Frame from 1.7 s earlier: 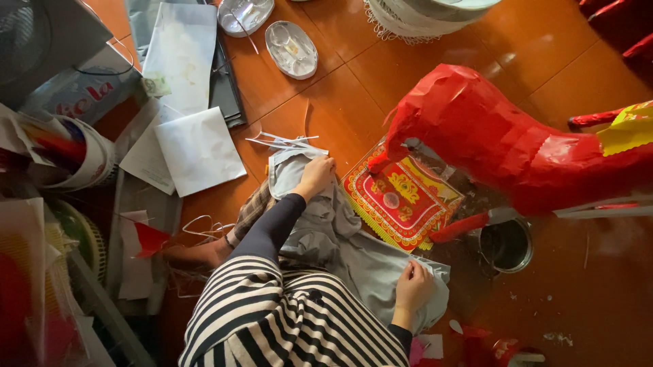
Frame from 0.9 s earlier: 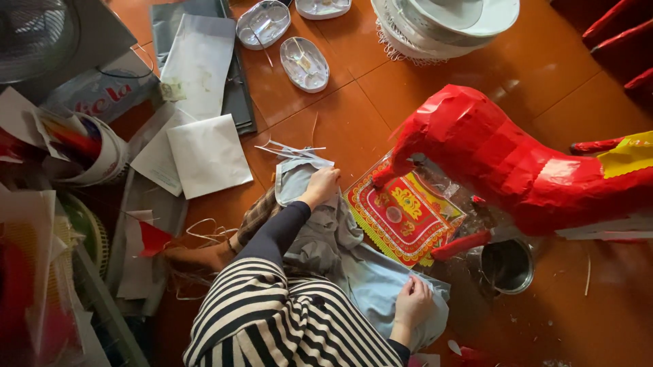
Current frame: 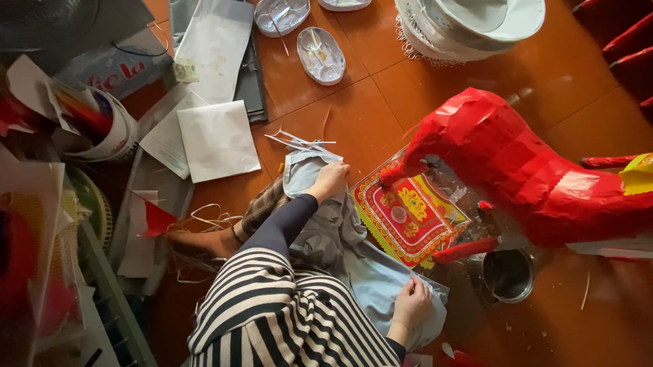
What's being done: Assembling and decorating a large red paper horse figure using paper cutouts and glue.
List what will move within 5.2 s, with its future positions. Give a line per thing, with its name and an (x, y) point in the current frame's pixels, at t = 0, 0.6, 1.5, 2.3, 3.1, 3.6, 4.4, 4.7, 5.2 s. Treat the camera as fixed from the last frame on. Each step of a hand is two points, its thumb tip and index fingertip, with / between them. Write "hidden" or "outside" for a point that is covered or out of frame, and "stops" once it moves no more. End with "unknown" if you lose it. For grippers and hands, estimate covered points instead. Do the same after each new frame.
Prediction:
left hand: (348, 174)/(346, 174) (350, 175)/(347, 174) (350, 175)/(349, 174) (350, 174)/(349, 173) (352, 173)/(349, 174) (353, 172)/(350, 173) (352, 171)/(350, 172) (352, 170)/(349, 171) (339, 149)/(343, 141)

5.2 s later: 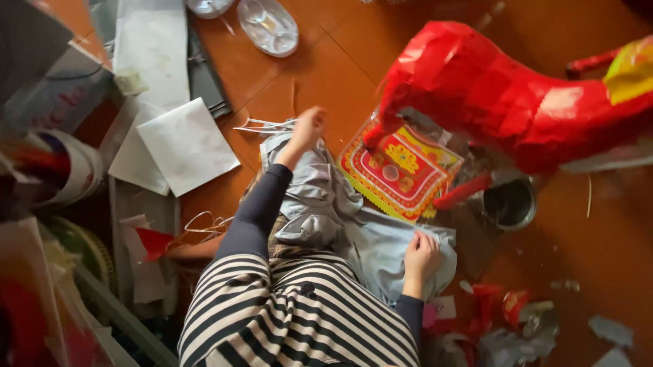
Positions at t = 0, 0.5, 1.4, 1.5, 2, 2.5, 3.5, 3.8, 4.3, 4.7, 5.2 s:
silver-grey paper cutout: hidden hidden hidden hidden hidden (496, 350) (397, 210) (400, 215) (395, 223) (396, 221) (390, 226)
stack of silver-grey paper cutouts: (515, 345) (515, 345) (515, 345) (515, 345) (515, 345) (510, 354) (405, 215) (405, 221) (397, 229) (395, 235) (397, 244)
left hand: (323, 121)/(325, 111) (248, 109)/(249, 108) (358, 185)/(362, 183) (358, 183)/(361, 182) (347, 177)/(352, 175) (342, 178)/(343, 173) (376, 212)/(375, 215) (369, 206)/(369, 207) (392, 232)/(390, 232) (380, 241)/(389, 233) (378, 230)/(377, 233)
right hand: (416, 234)/(416, 230) (411, 241)/(410, 238) (432, 358)/(425, 365) (428, 363)/outside (478, 364)/(477, 366) (476, 357)/(474, 360) (375, 223)/(389, 216) (401, 243)/(412, 233) (387, 248)/(392, 242) (387, 242)/(399, 232) (388, 245)/(414, 237)

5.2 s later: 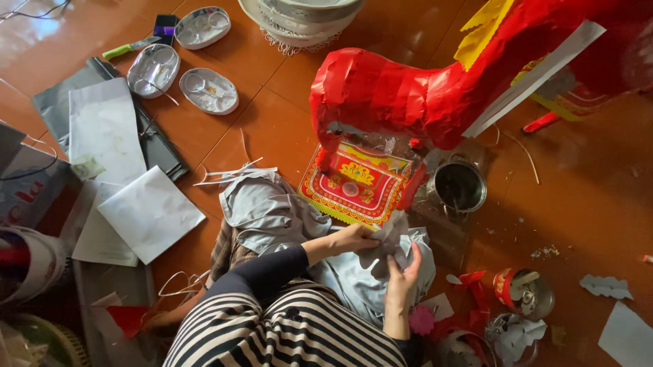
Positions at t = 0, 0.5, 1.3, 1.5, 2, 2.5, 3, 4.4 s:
silver-grey paper cutout: (388, 236) (373, 227) (401, 222) (380, 222) (374, 188) (385, 172) (374, 187) (363, 184)
stack of silver-grey paper cutouts: (396, 250) (569, 326) (534, 312) (534, 312) (534, 312) (534, 312) (534, 312) hidden
left hand: (378, 244)/(378, 247) (366, 231)/(367, 231) (361, 228)/(366, 224) (346, 220)/(349, 217) (352, 187)/(357, 189) (370, 185)/(371, 182) (367, 199)/(371, 196) (344, 190)/(337, 180)
right hand: (390, 255)/(414, 241) (538, 326)/(561, 325) (368, 239)/(364, 241) (354, 253)/(351, 255) (355, 240)/(354, 239) (366, 202)/(363, 206) (360, 217)/(372, 202) (346, 236)/(347, 213)

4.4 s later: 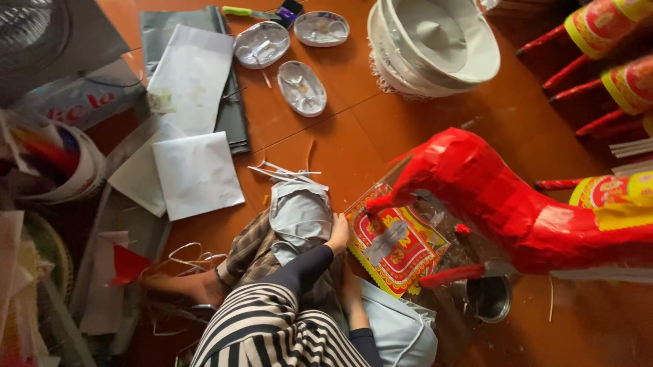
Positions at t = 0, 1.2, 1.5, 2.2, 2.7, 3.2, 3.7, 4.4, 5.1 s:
red and yellow decorative paper panel: (393, 245) (393, 245) (393, 245) (393, 245) (402, 250) (404, 253) (401, 250) stops
left hand: (349, 226)/(347, 214) (359, 220)/(356, 223) (359, 222)/(359, 222) (366, 224)/(362, 223) (371, 224)/(364, 224) (377, 228)/(375, 229) (377, 227)/(376, 226) (360, 222)/(362, 217) (369, 213)/(370, 212)
right hand: (333, 272)/(345, 251) (334, 278)/(349, 255) (335, 277)/(350, 254) (335, 276)/(352, 254) (342, 278)/(354, 255) (358, 268)/(365, 257) (378, 248)/(384, 241) (369, 257)/(372, 257) (349, 269)/(354, 261)

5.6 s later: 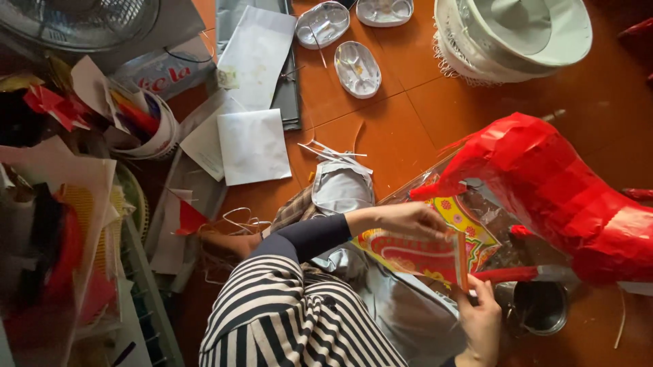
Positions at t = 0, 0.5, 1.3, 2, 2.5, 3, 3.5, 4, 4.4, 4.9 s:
red and yellow decorative paper panel: (413, 253) (431, 266) (452, 261) (462, 223) (474, 200) (472, 201) (466, 200) (463, 201) (465, 201) (475, 195)
silver-grey paper cutout: (414, 262) (428, 269) (452, 259) (464, 219) (480, 199) stops
left hand: (440, 241)/(436, 244) (431, 189)/(437, 194) (427, 189)/(430, 192) (426, 148)/(427, 154) (438, 139)/(434, 140) (444, 142)/(436, 135) (532, 180)/(539, 148) (526, 174)/(535, 151) (531, 175)/(540, 151) (513, 149)/(543, 114)
right hand: (455, 287)/(464, 276) (503, 330)/(507, 331) (523, 327)/(521, 326) (550, 271)/(554, 271) (560, 240)/(559, 244) (562, 238)/(559, 244) (559, 238)/(556, 244) (556, 241)/(578, 222) (564, 239)/(609, 233) (545, 251)/(559, 245)

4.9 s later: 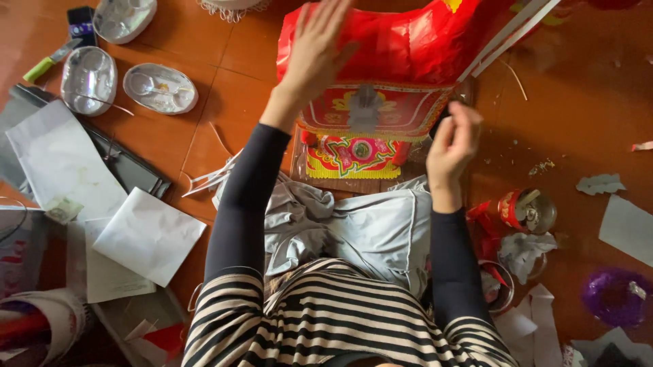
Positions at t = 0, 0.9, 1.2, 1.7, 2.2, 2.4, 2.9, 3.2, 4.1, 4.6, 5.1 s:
off-white curved paper sheet: hidden hidden hidden (490, 357) (490, 357) (490, 357) (490, 357) (490, 357) outside outside outside
left hand: (356, 48)/outside (292, 82)/(295, 34) (296, 72)/(296, 30) (297, 73)/(287, 39) (283, 111)/(284, 107) (319, 154)/(322, 151) (323, 167)/(325, 166) (327, 170)/(330, 170) (338, 188)/(342, 184) unknown
right hand: (450, 117)/(457, 104) (434, 149)/(441, 134) (481, 187)/(486, 177) (472, 209)/(481, 200) (468, 227)/(471, 229) (478, 247)/(478, 259) (481, 361)/outside (443, 345)/(443, 348) (457, 342)/(470, 347) (481, 354)/(483, 358) (468, 350)/(465, 348)

